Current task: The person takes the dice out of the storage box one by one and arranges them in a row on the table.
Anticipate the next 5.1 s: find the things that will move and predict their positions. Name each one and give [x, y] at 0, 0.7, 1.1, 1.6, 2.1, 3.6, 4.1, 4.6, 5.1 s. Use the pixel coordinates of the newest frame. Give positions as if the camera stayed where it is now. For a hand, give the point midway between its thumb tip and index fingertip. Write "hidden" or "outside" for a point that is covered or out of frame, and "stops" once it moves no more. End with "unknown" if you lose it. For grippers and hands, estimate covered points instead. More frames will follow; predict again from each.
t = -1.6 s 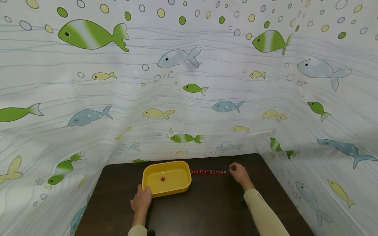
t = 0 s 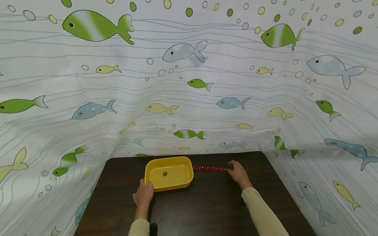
red die: [165, 174] [165, 174] [165, 174] [165, 174] [165, 174] [168, 166] [178, 161] [190, 156] [206, 155]
right hand: [227, 169] [207, 160] [190, 162] [170, 167] [161, 174] [164, 168] [174, 164] [187, 157] [203, 156]

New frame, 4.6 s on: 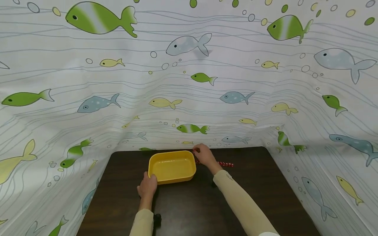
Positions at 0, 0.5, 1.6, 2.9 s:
red die: [194, 151] [209, 150] [234, 158] [235, 164]
right hand: [190, 152] [206, 151] [233, 158] [233, 164]

